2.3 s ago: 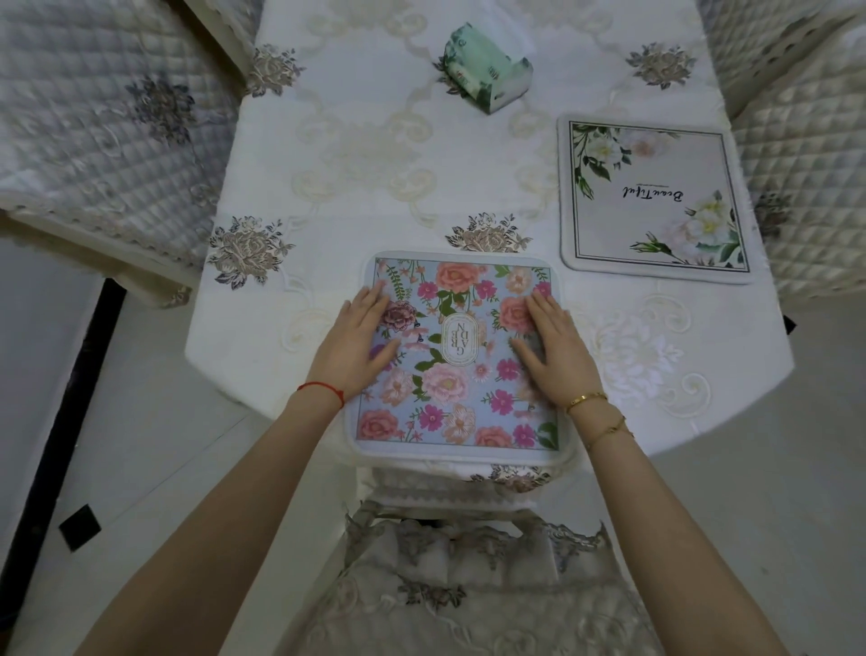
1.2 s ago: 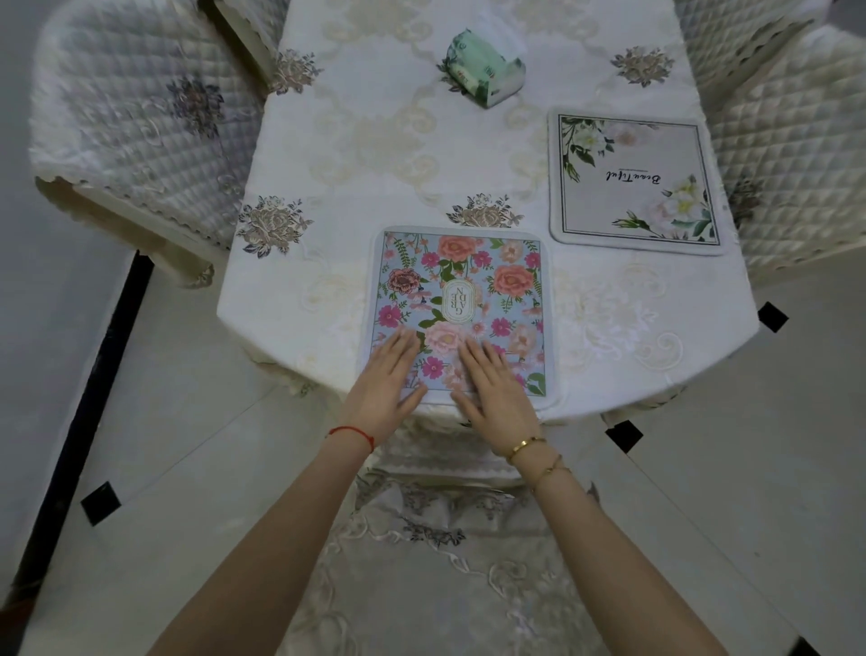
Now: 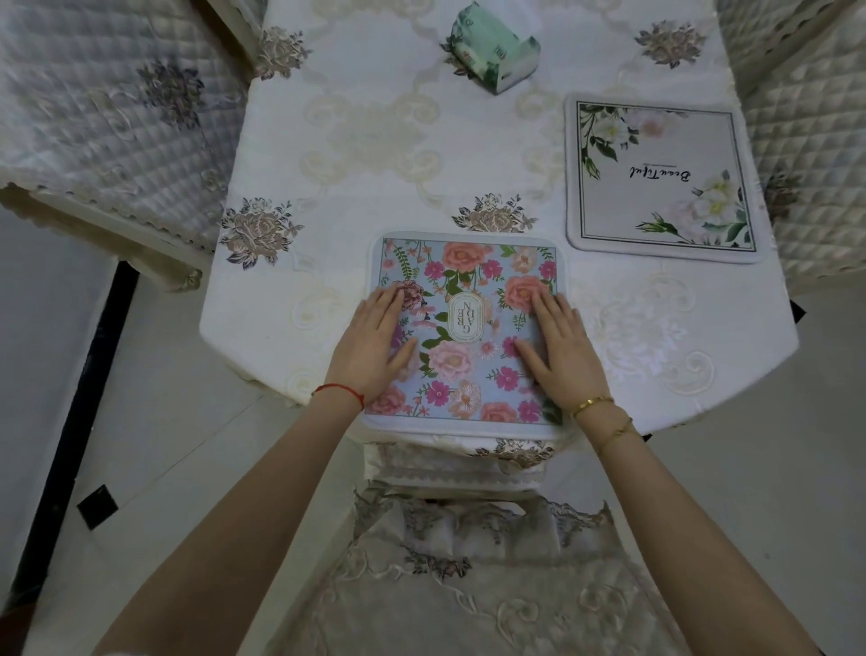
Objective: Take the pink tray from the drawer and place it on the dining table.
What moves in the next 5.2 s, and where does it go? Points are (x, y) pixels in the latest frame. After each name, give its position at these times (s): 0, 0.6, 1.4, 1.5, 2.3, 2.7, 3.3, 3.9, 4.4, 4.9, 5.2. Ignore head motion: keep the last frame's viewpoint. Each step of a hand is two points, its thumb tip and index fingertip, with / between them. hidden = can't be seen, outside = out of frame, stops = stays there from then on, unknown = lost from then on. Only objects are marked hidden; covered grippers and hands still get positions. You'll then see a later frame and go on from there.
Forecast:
left hand: (414, 334)/(397, 289) (431, 271)/(417, 230) (435, 299)/(419, 249) (422, 303)/(402, 254) (401, 369)/(382, 318) (430, 403)/(415, 352) (413, 403)/(399, 351) (406, 367)/(387, 316) (432, 283)/(420, 236) (444, 280)/(436, 231) (443, 271)/(431, 223)
right hand: (516, 337)/(537, 294) (461, 277)/(477, 234) (478, 309)/(499, 258) (502, 316)/(525, 265) (524, 382)/(544, 329) (467, 409)/(485, 357) (482, 406)/(503, 350) (524, 369)/(546, 320) (450, 290)/(470, 241) (460, 283)/(481, 231) (476, 281)/(494, 232)

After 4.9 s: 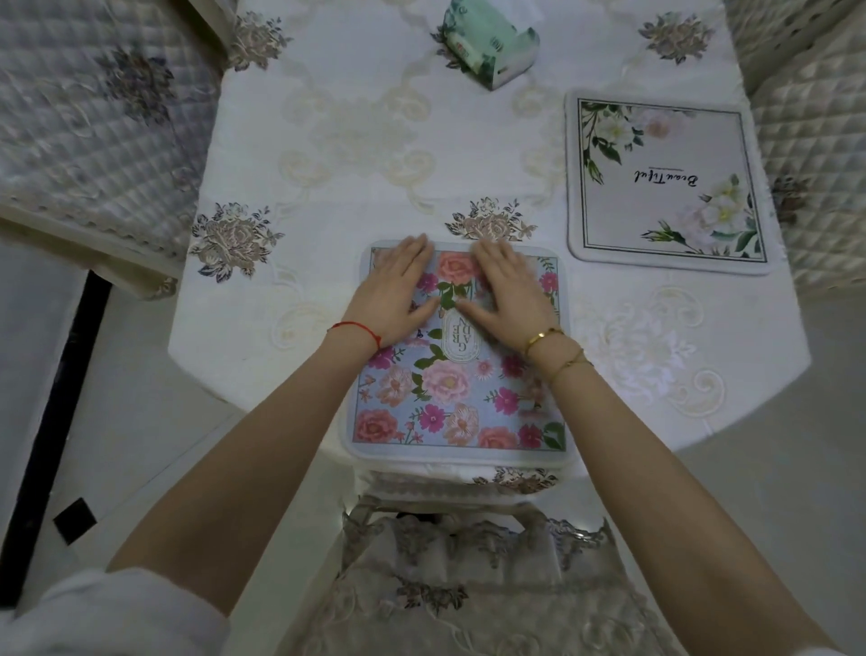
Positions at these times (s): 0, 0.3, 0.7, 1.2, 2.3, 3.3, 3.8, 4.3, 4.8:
left hand: (437, 295)/(428, 242) (436, 286)/(423, 233) (409, 311)/(387, 254) (388, 353)/(367, 298) (431, 451)/(408, 383) (401, 357)/(382, 302) (431, 301)/(411, 249) (418, 364)/(400, 307) (391, 439)/(365, 374)
right hand: (454, 299)/(477, 242) (471, 296)/(491, 243) (478, 323)/(505, 269) (515, 366)/(545, 310) (471, 447)/(487, 392) (520, 350)/(543, 303) (464, 302)/(488, 248) (470, 378)/(492, 320) (511, 450)/(538, 385)

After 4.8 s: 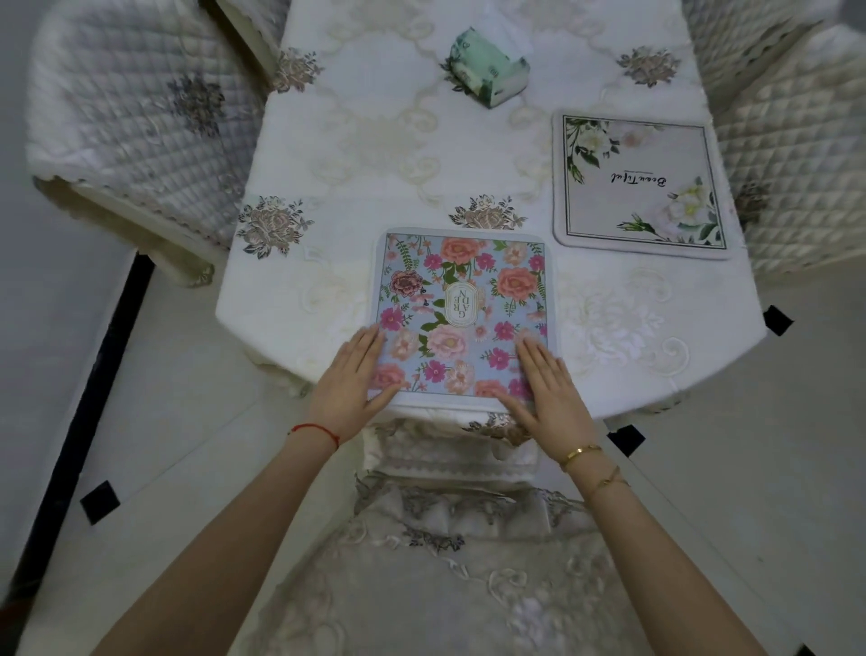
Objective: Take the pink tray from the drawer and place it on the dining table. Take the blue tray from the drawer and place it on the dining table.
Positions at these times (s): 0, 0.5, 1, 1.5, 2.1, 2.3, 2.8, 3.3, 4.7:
left hand: (399, 382)/(378, 332) (379, 445)/(373, 398) (403, 615)/(401, 563) outside outside outside outside outside outside
right hand: (501, 393)/(524, 343) (555, 452)/(567, 410) outside/(672, 594) outside outside outside outside outside outside

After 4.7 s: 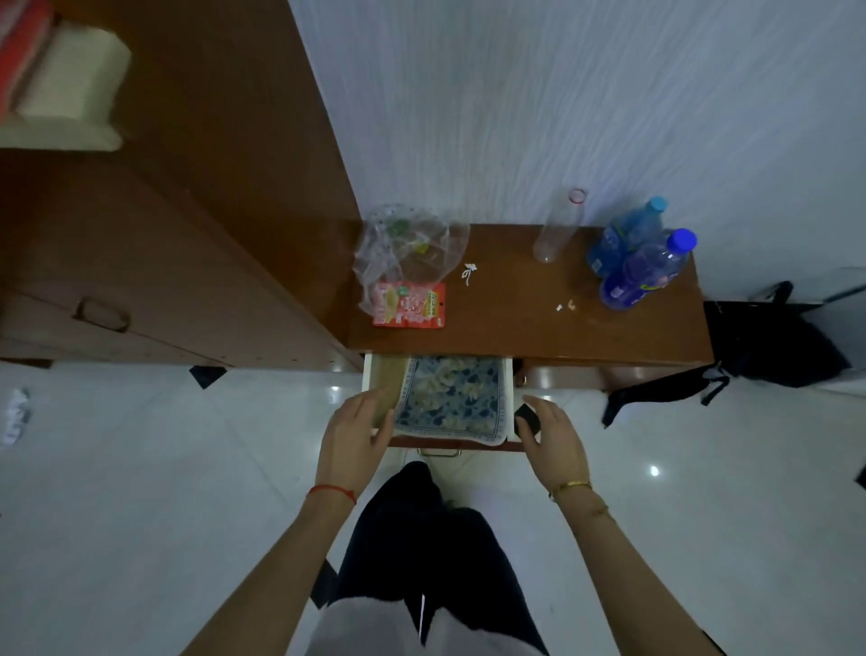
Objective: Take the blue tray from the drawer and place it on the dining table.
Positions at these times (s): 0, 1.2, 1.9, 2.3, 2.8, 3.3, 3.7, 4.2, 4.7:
blue floral tray mat: (453, 394) (451, 398) (448, 413) (456, 440) (485, 467) (571, 493) (685, 617) outside outside
left hand: (388, 414)/(389, 392) (403, 409)/(397, 397) (397, 424)/(389, 414) (387, 469)/(383, 448) (382, 500)/(383, 455) (436, 488)/(453, 439) (540, 543)/(582, 507) outside outside
right hand: (519, 422)/(525, 402) (495, 406)/(502, 388) (501, 425)/(508, 405) (528, 460)/(535, 433) (594, 515)/(607, 479) (692, 600)/(729, 565) outside outside unknown

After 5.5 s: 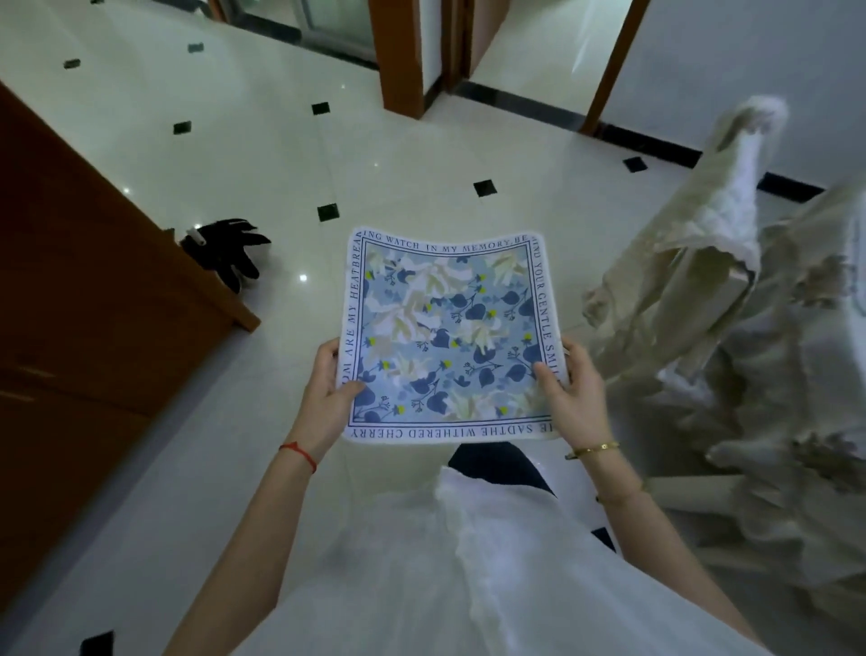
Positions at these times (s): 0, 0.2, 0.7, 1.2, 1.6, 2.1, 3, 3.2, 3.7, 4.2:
blue floral tray mat: (448, 337) (470, 275) (557, 113) (624, 41) (709, 0) outside outside outside outside outside
left hand: (360, 386)/(357, 344) (390, 304)/(392, 268) (491, 121)/(501, 85) (571, 32)/(585, 2) outside outside outside outside outside outside
right hand: (537, 365)/(544, 340) (547, 302)/(555, 281) (619, 136)/(629, 121) (670, 62)/(684, 54) (744, 19)/(759, 15) outside outside outside outside outside

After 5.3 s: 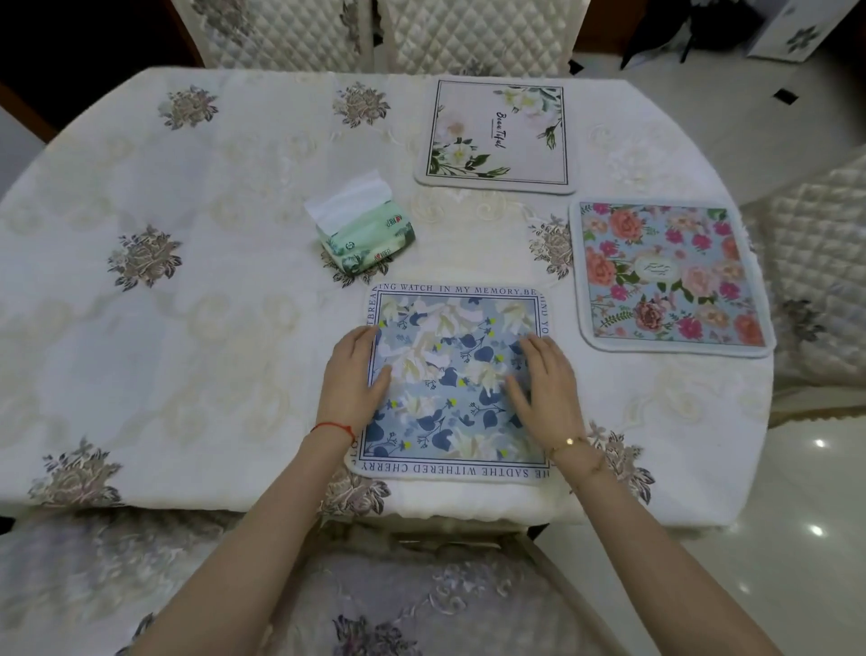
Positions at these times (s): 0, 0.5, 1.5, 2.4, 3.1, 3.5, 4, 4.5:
left hand: (386, 365)/(373, 327) (428, 316)/(416, 275) (409, 364)/(396, 316) (392, 449)/(375, 394) (394, 463)/(375, 406) (423, 409)/(410, 355) (387, 403)/(365, 352) (429, 321)/(416, 277)
right hand: (509, 372)/(523, 343) (448, 323)/(461, 283) (500, 371)/(513, 327) (512, 448)/(531, 398) (519, 485)/(538, 432) (455, 413)/(469, 364) (513, 412)/(535, 367) (438, 327)/(451, 285)

